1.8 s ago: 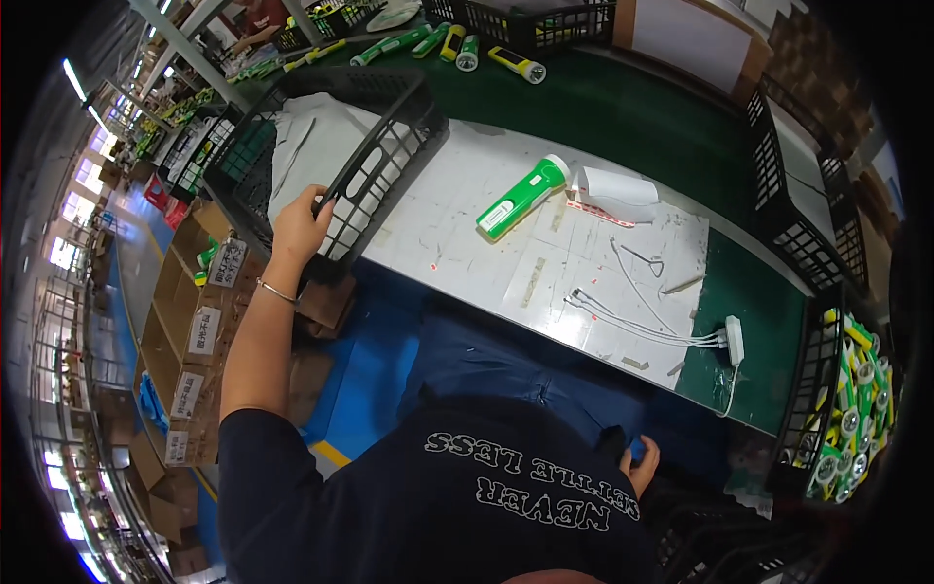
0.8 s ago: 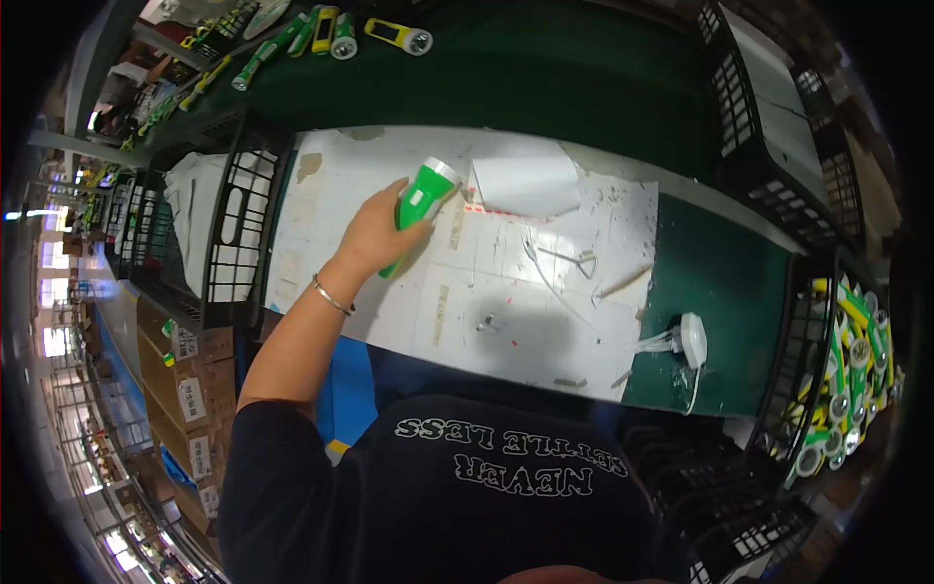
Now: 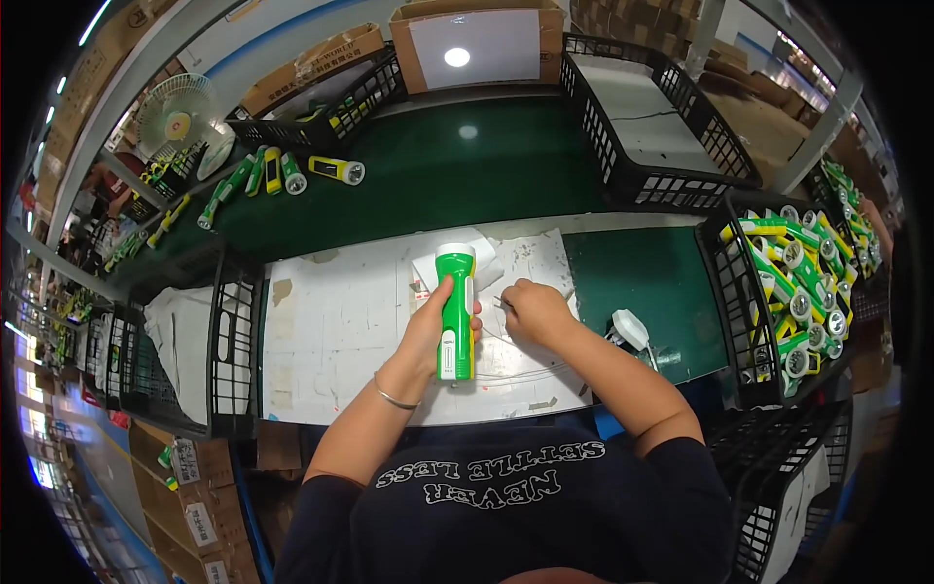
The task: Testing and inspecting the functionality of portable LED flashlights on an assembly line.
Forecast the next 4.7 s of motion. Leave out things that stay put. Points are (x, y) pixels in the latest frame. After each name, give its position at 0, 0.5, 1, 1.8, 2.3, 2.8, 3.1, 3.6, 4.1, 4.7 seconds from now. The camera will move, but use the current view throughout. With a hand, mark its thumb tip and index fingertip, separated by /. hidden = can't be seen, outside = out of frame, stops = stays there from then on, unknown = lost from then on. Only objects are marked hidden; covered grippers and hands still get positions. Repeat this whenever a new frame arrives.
green and yellow flashlight: (455, 314) (482, 273) (442, 307) (435, 311) (437, 295) (456, 287) (453, 294) (446, 287) (474, 327) (792, 298)
thin metal pick with loop handle: (501, 301) (495, 302) (472, 362) hidden hidden (497, 288) (496, 293) hidden hidden hidden
white charging cable: hidden hidden hidden hidden (523, 330) (533, 331) (533, 334) (532, 347) stops
left hand: (447, 278)/(469, 290) (479, 248)/(491, 255) (422, 267)/(458, 276) (405, 358)/(406, 330) (450, 341)/(435, 310) (461, 334)/(442, 291) (459, 338)/(441, 297) (441, 323)/(422, 284) (477, 352)/(467, 305) (417, 280)/(420, 261)
right hand: (513, 311)/(515, 308) (507, 309)/(515, 303) (463, 374)/(494, 364) (498, 327)/(488, 269) (477, 315)/(484, 311) (482, 307)/(489, 312) (479, 311)/(486, 317) (477, 319)/(482, 322) (472, 388)/(480, 346) (781, 323)/(803, 317)

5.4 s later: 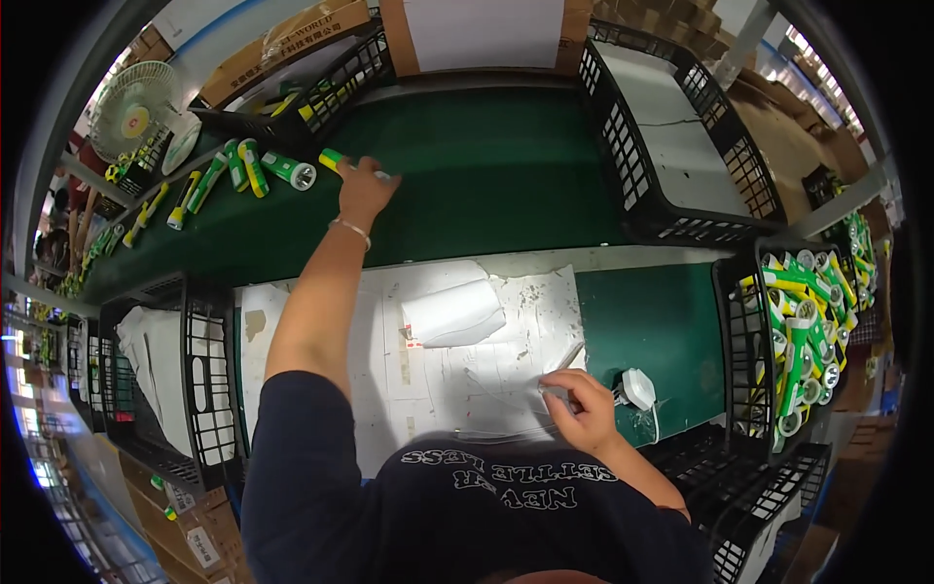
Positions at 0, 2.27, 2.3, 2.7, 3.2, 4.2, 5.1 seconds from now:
green and yellow flashlight: (355, 168) (460, 415) (458, 416) (465, 433) (438, 409) (471, 398) (641, 344)
white charging cable: (539, 396) (539, 396) (539, 396) (534, 395) (529, 394) (540, 417) (556, 449)
left hand: (393, 180)/(374, 160) (464, 388)/(469, 370) (469, 392)/(468, 370) (428, 441)/(431, 412) (447, 433)/(436, 388) (466, 416)/(449, 379) (410, 404)/(400, 347)
right hand: (545, 400)/(547, 381) (475, 429)/(505, 429) (480, 429)/(511, 427) (517, 440)/(508, 381) (477, 378)/(488, 359) (498, 395)/(504, 395) (582, 402)/(619, 363)

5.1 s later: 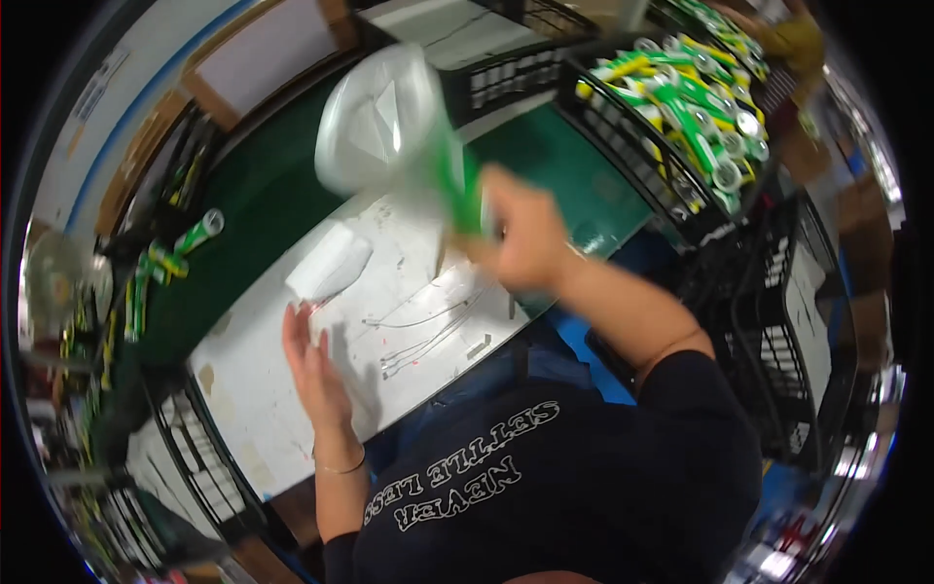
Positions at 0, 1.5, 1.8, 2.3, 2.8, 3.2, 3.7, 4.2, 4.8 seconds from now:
green and yellow flashlight: (423, 153) (693, 123) (684, 99) (624, 87) (624, 87) (624, 87) hidden hidden hidden
green and yellow flashlight: (198, 232) (215, 218) (206, 218) (343, 301) (368, 338) (373, 345) (372, 349) (348, 352) (367, 345)
thin metal pick with loop handle: hidden hidden hidden hidden (423, 347) (424, 334) (409, 348) (397, 333) hidden
left hand: (308, 346)/(289, 309) (237, 225)/(219, 220) (205, 247)/(172, 233) (313, 273)/(327, 244) (355, 306)/(392, 308) (365, 312)/(393, 310) (354, 315)/(385, 303) (320, 322)/(370, 298) (409, 343)/(388, 320)
right hand: (441, 251)/(465, 203) (702, 134)/(719, 129) (681, 124)/(694, 108) (392, 332)/(388, 316) (428, 361)/(437, 352) (441, 341)/(447, 341) (422, 359)/(421, 349) (395, 364)/(415, 350) (410, 322)/(395, 275)

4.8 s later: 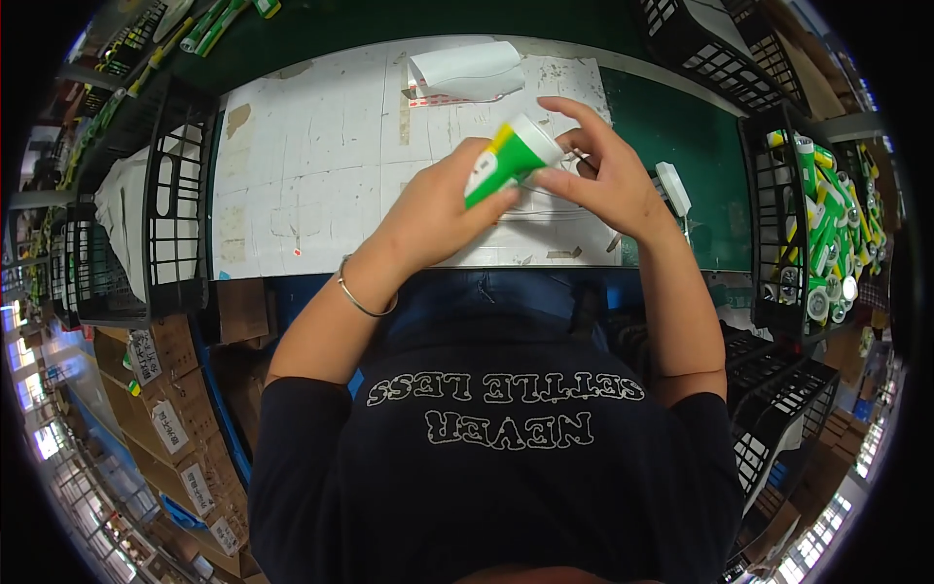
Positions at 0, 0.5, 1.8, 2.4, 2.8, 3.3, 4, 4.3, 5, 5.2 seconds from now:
green and yellow flashlight: (505, 164) (475, 190) (424, 150) (484, 149) (440, 121) (779, 112) (836, 244) (840, 254) (840, 254) hidden
green and yellow flashlight: outside outside outside outside outside outside outside outside outside (387, 48)
white charging cable: hidden hidden (547, 181) (568, 182) (571, 194) (559, 200) stops
left hand: (513, 199)/(500, 162) (431, 241)/(437, 195) (433, 191)/(430, 141) (471, 210)/(454, 134) (454, 165)/(417, 113) (417, 146)/(422, 96) (333, 20)/outside (343, 13)/outside (334, 11)/(310, 5) (363, 62)/(400, 45)
right hand: (538, 177)/(544, 126) (531, 218)/(515, 138) (491, 155)/(498, 145) (518, 159)/(523, 162) (521, 169)/(527, 175) (753, 137)/(743, 143) (805, 242)/(816, 248) (801, 253)/(809, 258) (791, 224)/(797, 215) (648, 167)/(653, 147)

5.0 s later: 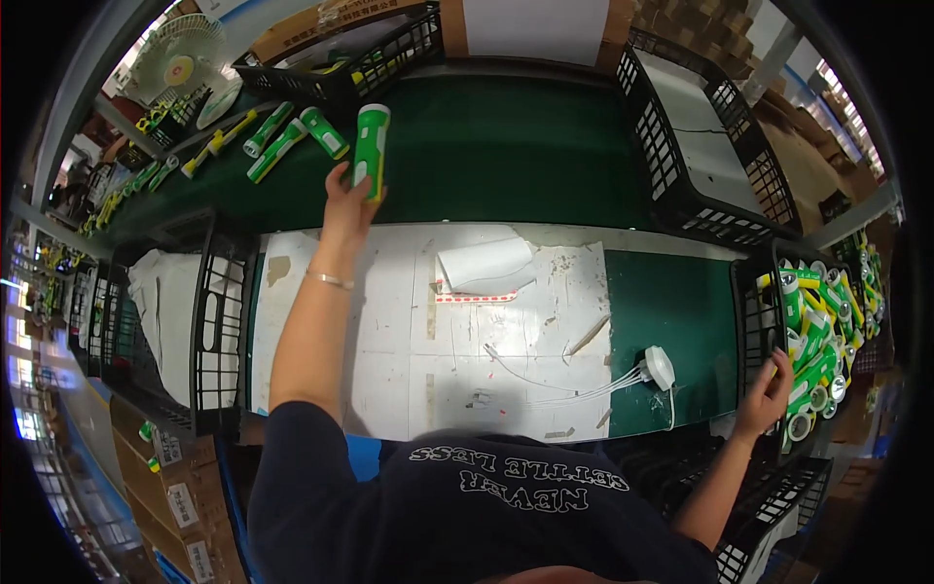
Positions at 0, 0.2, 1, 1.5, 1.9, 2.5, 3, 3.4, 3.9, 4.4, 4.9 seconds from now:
green and yellow flashlight: (369, 153) (418, 257) (510, 385) (512, 362) (513, 386) (518, 413) (529, 403) (500, 372) (479, 365) (488, 386) (486, 391)
thin metal pick with loop handle: hidden hidden (534, 442) (538, 388) hidden hidden hidden (545, 388) hidden hidden hidden
left hand: (368, 178)/(346, 162) (396, 266)/(427, 243) (499, 331)/(525, 361) (510, 317)/(528, 331) (470, 331)/(500, 329) (529, 342)/(526, 332) (528, 366)/(542, 359) (503, 332)/(514, 329) (448, 319)/(491, 317) (501, 357)/(505, 339) (424, 410)/(430, 377)
right hand: (770, 365)/(776, 355) (632, 359)/(637, 344) (522, 447)/(522, 437) (542, 404)/(548, 399) (480, 428)/(481, 413) (482, 459)/(481, 464) (499, 437)/(492, 435) (555, 398)/(553, 408) (513, 484)/(532, 477) (539, 364)/(569, 365) (554, 400)/(545, 330)

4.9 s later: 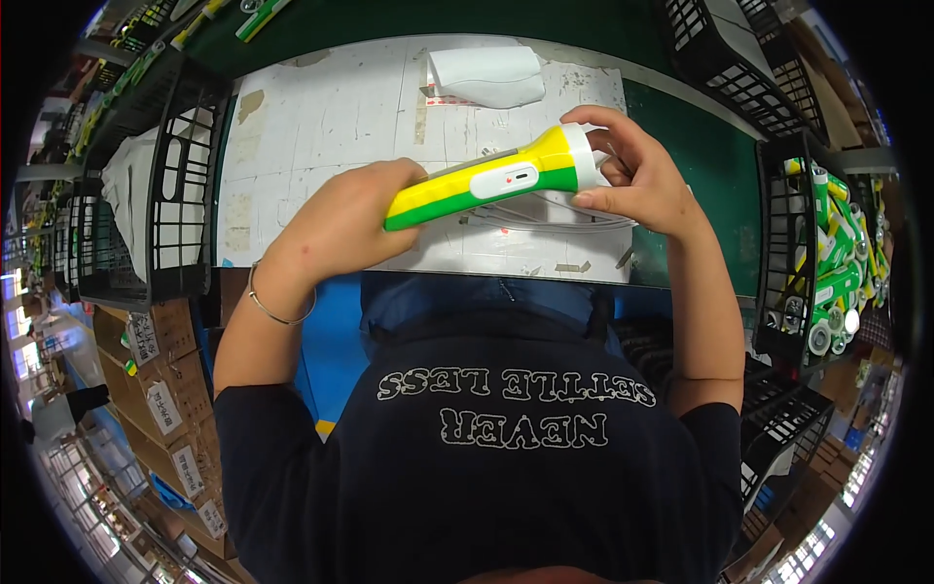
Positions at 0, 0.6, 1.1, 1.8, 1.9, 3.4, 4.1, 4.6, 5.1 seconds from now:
green and yellow flashlight: (493, 177) (493, 144) (521, 130) (533, 144) (539, 144) hidden hidden hidden hidden
green and yellow flashlight: outside outside outside outside outside outside (482, 77) (519, 149) (531, 156)
thin metal pick with loop handle: hidden hidden (561, 148) hidden hidden hidden (601, 152) (563, 195) (533, 193)
white charging cable: (562, 204) (585, 189) (595, 198) (604, 207) (606, 208) (569, 204) (569, 204) (569, 204) hidden
left hand: (410, 225)/(420, 183) (499, 186)/(475, 135) (507, 177)/(489, 115) (521, 186)/(503, 132) (518, 176)/(498, 125) outside (457, 53)/(504, 61) (501, 110)/(534, 129) (527, 120)/(538, 128)
right hand: (579, 210)/(567, 124) (532, 152)/(532, 153) (539, 158)/(544, 170) (553, 173)/(558, 186) (562, 180)/(567, 191) (786, 193)/(797, 179) (614, 168)/(618, 136) (570, 227)/(574, 203) (540, 205)/(548, 199)

